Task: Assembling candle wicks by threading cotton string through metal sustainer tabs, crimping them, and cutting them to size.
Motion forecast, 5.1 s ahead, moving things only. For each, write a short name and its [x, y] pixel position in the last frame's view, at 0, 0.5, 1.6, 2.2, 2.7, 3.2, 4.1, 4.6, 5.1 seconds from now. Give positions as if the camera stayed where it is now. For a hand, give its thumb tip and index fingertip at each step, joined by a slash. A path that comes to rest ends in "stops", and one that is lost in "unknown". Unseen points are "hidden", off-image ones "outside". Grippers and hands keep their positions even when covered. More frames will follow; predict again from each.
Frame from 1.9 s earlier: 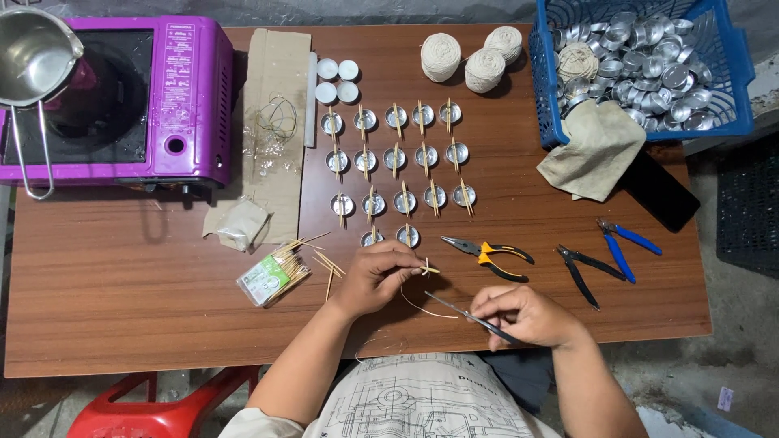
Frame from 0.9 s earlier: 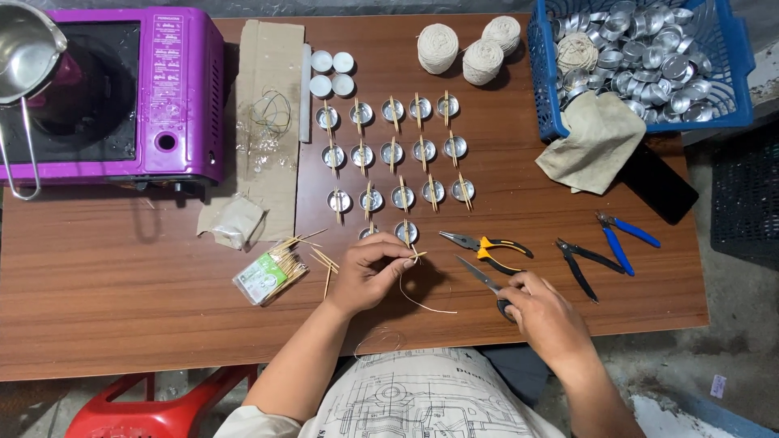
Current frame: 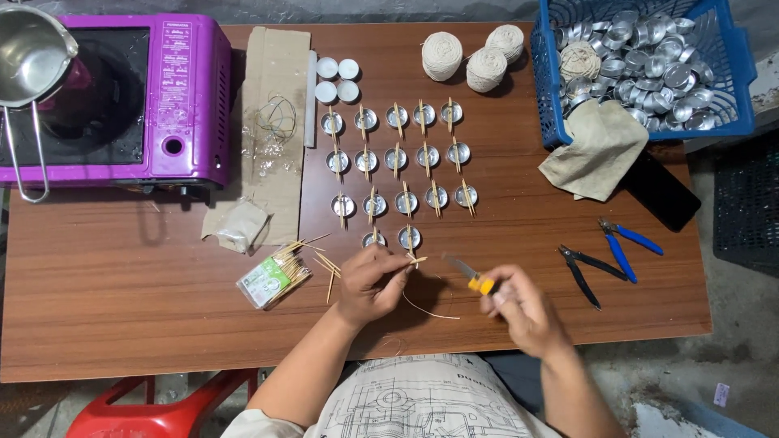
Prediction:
yellow needle-nose pliers: [480, 282] [447, 302] [442, 298] [448, 300] [441, 295] [456, 280] [443, 298] [448, 290] [454, 290]
toothpick holder with wick: [415, 260] [408, 258] [412, 256] [413, 259] [405, 251] [430, 244] [407, 254] [409, 249] [422, 262]
left hand: [408, 264]/[411, 259] [399, 261]/[398, 253] [403, 261]/[402, 253] [398, 254]/[403, 246] [401, 252]/[400, 238] [434, 283]/[436, 268] [394, 246]/[394, 232] [401, 250]/[397, 229] [424, 290]/[426, 279]
right hand: [498, 294]/[486, 279] [465, 315]/[453, 335] [456, 315]/[430, 301] [457, 311]/[434, 317] [445, 309]/[435, 308] [459, 295]/[450, 289] [450, 309]/[432, 316] [447, 305]/[445, 298] [452, 306]/[456, 295]

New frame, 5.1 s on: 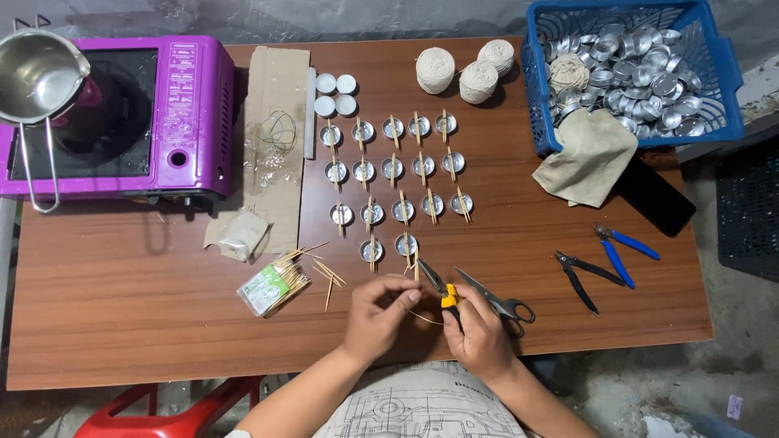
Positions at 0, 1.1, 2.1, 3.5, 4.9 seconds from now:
yellow needle-nose pliers: [448, 296] [482, 271] [501, 255] stops
toothpick holder with wick: [416, 268] [386, 240] [441, 214] [427, 202] [425, 201]
left hand: [418, 295]/[420, 285] [391, 257]/[387, 254] [441, 236]/[441, 226] [428, 216]/[426, 210] [411, 228]/[418, 225]
right hand: [447, 312]/[451, 301] [486, 288]/[486, 281] [503, 247]/[488, 234] [432, 204]/[426, 208] [438, 197]/[421, 166]

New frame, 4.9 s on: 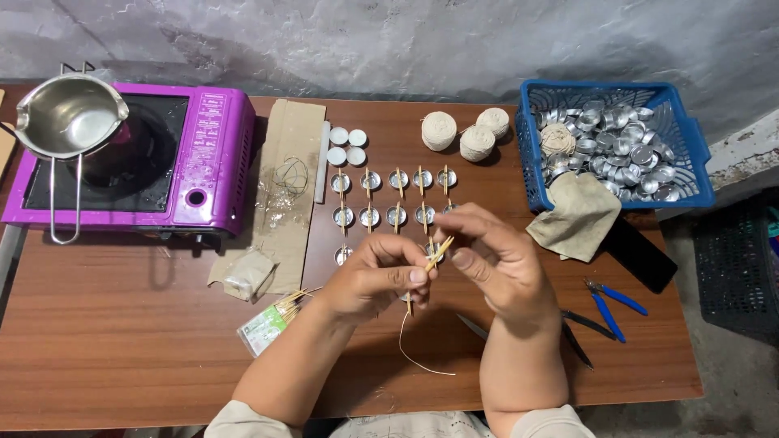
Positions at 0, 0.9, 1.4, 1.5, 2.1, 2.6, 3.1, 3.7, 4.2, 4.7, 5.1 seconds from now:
toothpick holder with wick: [438, 253] [422, 238] [412, 225] [408, 224] [312, 206] [258, 205] [252, 212] [263, 210] [272, 205] [276, 200] [280, 198]
aluminium tealight cup: hidden hidden hidden hidden hidden hidden hidden hidden hidden [600, 135] [484, 163]
left hand: [423, 276]/[429, 274] [416, 261]/[419, 258] [416, 245]/[418, 243] [418, 245]/[419, 242] [334, 222]/[337, 217] [301, 226]/[306, 217] [307, 227]/[308, 220] [309, 226]/[308, 221] [315, 225]/[313, 219] stops
right hand: [452, 251]/[436, 222] [468, 241]/[467, 247] [412, 247]/[412, 256] [412, 246]/[410, 259] [553, 157]/[549, 167] [551, 176]/[554, 169] [569, 149]/[566, 148] [571, 156]/[572, 148] [586, 159]/[583, 145] [600, 133]/[615, 127] [485, 177]/[485, 169]

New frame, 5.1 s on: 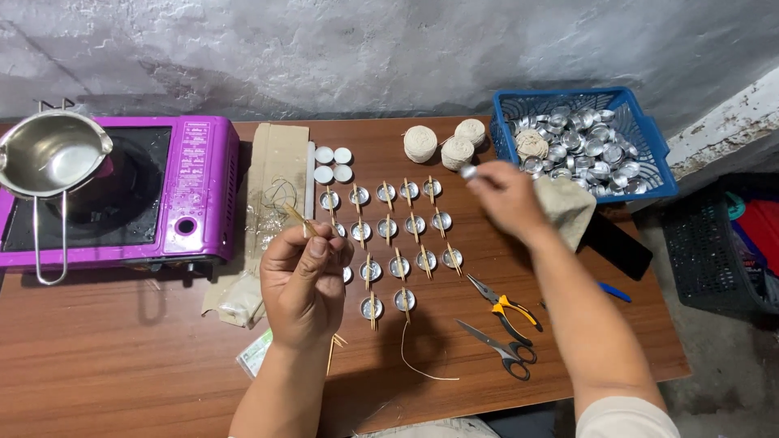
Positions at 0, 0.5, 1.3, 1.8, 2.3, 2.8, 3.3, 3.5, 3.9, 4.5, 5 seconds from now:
toothpick holder with wick: [301, 220] [305, 222] [323, 225] [422, 245] [463, 185] stops
aluminium tealight cup: [469, 173] [460, 186] stops
left hand: [321, 241]/[322, 235] [325, 245]/[324, 240] [337, 244]/[338, 237] [428, 253]/[428, 242] [420, 248]/[407, 211] [404, 248]/[398, 232] [396, 245]/[392, 230] [397, 245]/[392, 232] [394, 254]/[391, 243] [392, 428]/[390, 408] [380, 373]/[391, 357]
right hand: [471, 185]/[469, 178] [460, 199]/[468, 179] [457, 202]/[469, 171] [411, 266]/[414, 264] [459, 202]/[456, 217] [471, 194]/[464, 203] [461, 199]/[464, 214] [460, 214]/[465, 220] [436, 375]/[440, 365] [441, 380]/[438, 372] [465, 386]/[464, 378]

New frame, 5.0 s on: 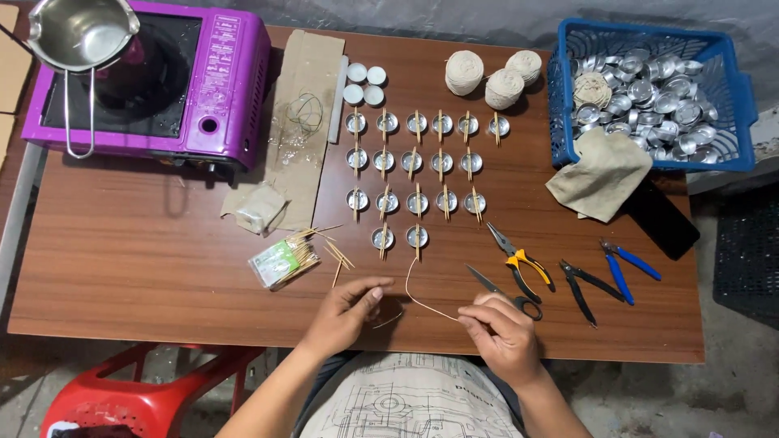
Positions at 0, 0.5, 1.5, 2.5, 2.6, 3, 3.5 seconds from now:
thin wire scrap: [388, 320] [396, 342] [409, 342] hidden hidden hidden hidden
left hand: [379, 294]/[392, 282] [381, 373]/[391, 328] [412, 345]/[413, 348] [331, 269]/[338, 249] [348, 275]/[342, 250] [340, 274]/[341, 259] [332, 274]/[327, 272]
right hand: [460, 319]/[460, 312] [488, 299]/[488, 292] [415, 352]/[409, 323] [536, 292]/[535, 290] [547, 268]/[549, 268] [569, 231]/[577, 220] [483, 294]/[481, 285]

